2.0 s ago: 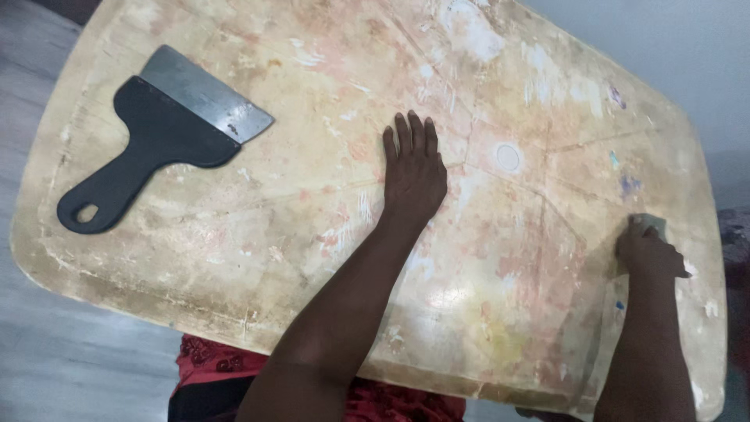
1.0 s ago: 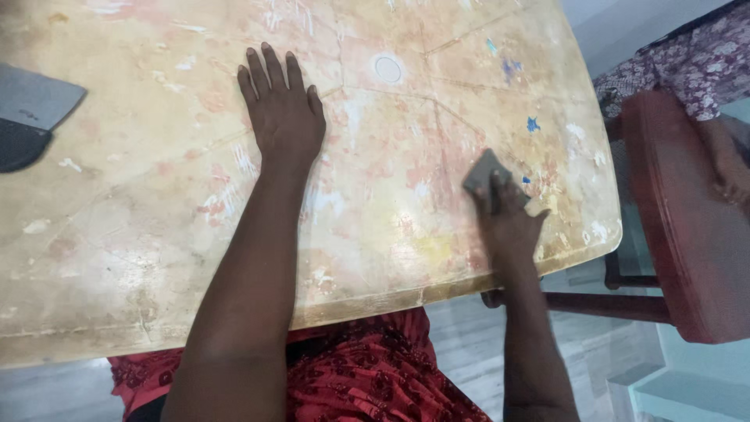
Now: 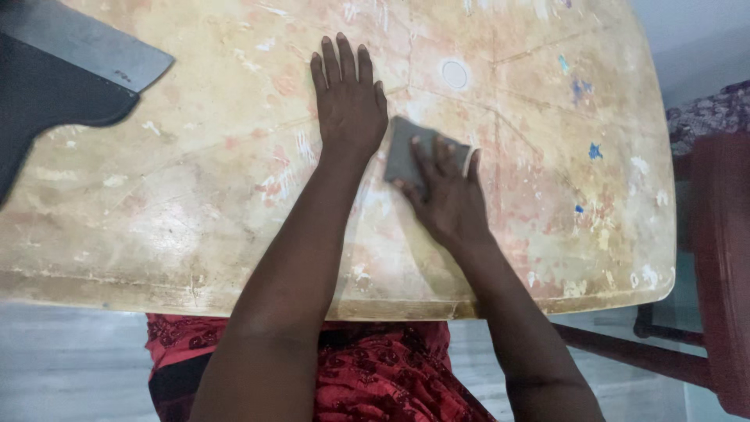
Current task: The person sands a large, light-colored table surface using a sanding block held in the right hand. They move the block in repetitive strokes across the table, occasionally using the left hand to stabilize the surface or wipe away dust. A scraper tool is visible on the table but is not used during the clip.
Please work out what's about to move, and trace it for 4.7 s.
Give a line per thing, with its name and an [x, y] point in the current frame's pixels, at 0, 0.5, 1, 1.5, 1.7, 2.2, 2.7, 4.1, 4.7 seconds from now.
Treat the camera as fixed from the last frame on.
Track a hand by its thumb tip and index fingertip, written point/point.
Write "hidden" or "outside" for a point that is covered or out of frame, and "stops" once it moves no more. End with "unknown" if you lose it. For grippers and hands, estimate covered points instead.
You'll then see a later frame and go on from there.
folded gray sandpaper: [422, 157] [584, 121] [555, 84] [408, 89] [410, 120] [422, 109] [426, 146] [385, 130] [315, 117]
left hand: [379, 83]/[360, 44] [378, 82]/[358, 43] [380, 82]/[358, 42] [382, 68]/[359, 28] [381, 63]/[360, 27] [454, 152]/[440, 88] [444, 187]/[449, 137] [409, 173]/[403, 112] [355, 148]/[311, 81]
right hand: [399, 183]/[424, 138] [579, 126]/[589, 117] [529, 82]/[554, 80] [392, 119]/[398, 87] [434, 110]/[416, 105] [468, 97]/[483, 74] [469, 99]/[483, 76] [475, 110]/[490, 92] [480, 113]/[497, 89]

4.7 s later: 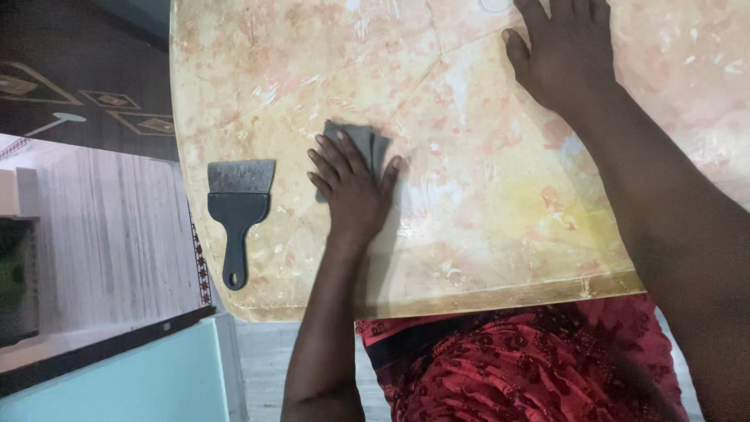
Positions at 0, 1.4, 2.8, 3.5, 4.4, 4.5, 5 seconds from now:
folded gray sandpaper: [352, 159] [421, 184] [436, 126] [458, 181] [426, 94] [429, 131] [395, 246]
left hand: [396, 162]/[337, 135] [482, 211]/[430, 155] [504, 169]/[451, 101] [520, 218]/[470, 152] [487, 119]/[436, 64] [487, 163]/[438, 103] [446, 275]/[401, 219]

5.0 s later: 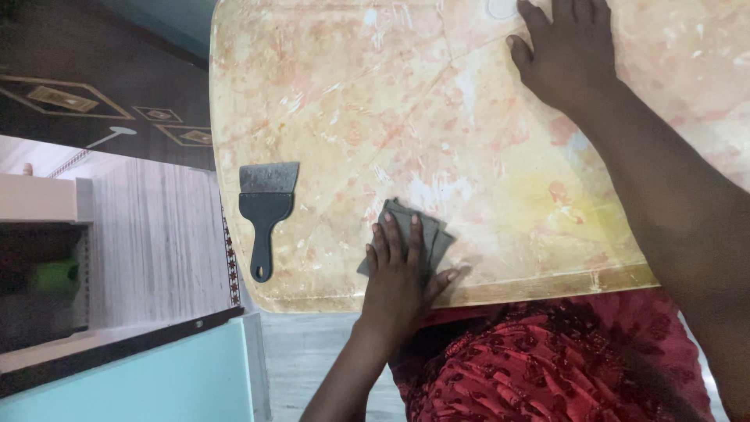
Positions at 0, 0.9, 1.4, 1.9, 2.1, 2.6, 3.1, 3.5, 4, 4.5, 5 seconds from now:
folded gray sandpaper: [404, 243] [402, 101] [466, 122] outside outside outside [439, 64] [477, 26] outside [515, 39] [425, 115]
left hand: [453, 270]/[410, 217] [486, 111]/[407, 66] [417, 90]/[413, 79] [406, 98]/[393, 90] [404, 94]/[389, 88] [406, 95]/[389, 88] [400, 94]/[371, 80] [401, 93]/[374, 80] [408, 105]/[381, 84] [409, 106]/[382, 86] [412, 96]/[396, 74]
right hand: [517, 43]/[531, 10] [513, 52]/[500, 23] [449, 112]/[449, 98] outside [501, 39]/outside [535, 11]/outside [454, 103]/[453, 69] [465, 90]/[479, 41] [531, 23]/outside [487, 72]/[518, 56] [446, 105]/[437, 83]

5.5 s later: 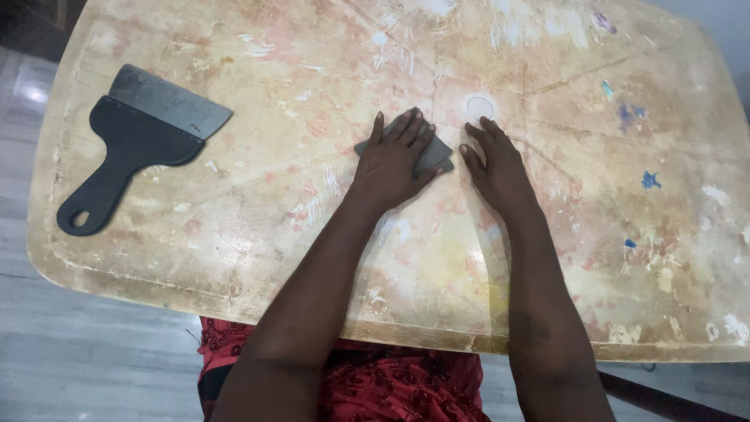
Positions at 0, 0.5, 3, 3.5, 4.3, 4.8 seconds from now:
folded gray sandpaper: [405, 145] [344, 125] hidden hidden [432, 156] [531, 146]
left hand: [437, 171]/[427, 123] [389, 130]/[349, 89] [431, 126]/[426, 123] [428, 122]/[422, 99] [400, 143]/[391, 110] [383, 142]/[388, 110]

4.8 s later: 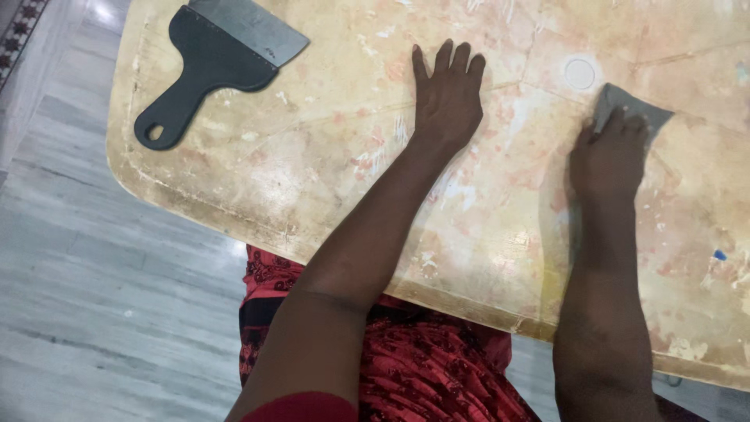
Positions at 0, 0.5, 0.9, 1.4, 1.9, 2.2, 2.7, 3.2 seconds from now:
folded gray sandpaper: [628, 120] [565, 108] [616, 164] [605, 221] [660, 220] [501, 145] outside [671, 289]
right hand: [584, 122]/[617, 107] [547, 127]/[566, 103] [584, 163]/[611, 149] [579, 245]/[604, 219] [629, 220]/[660, 208] [489, 167]/[490, 137] outside [641, 278]/[678, 275]

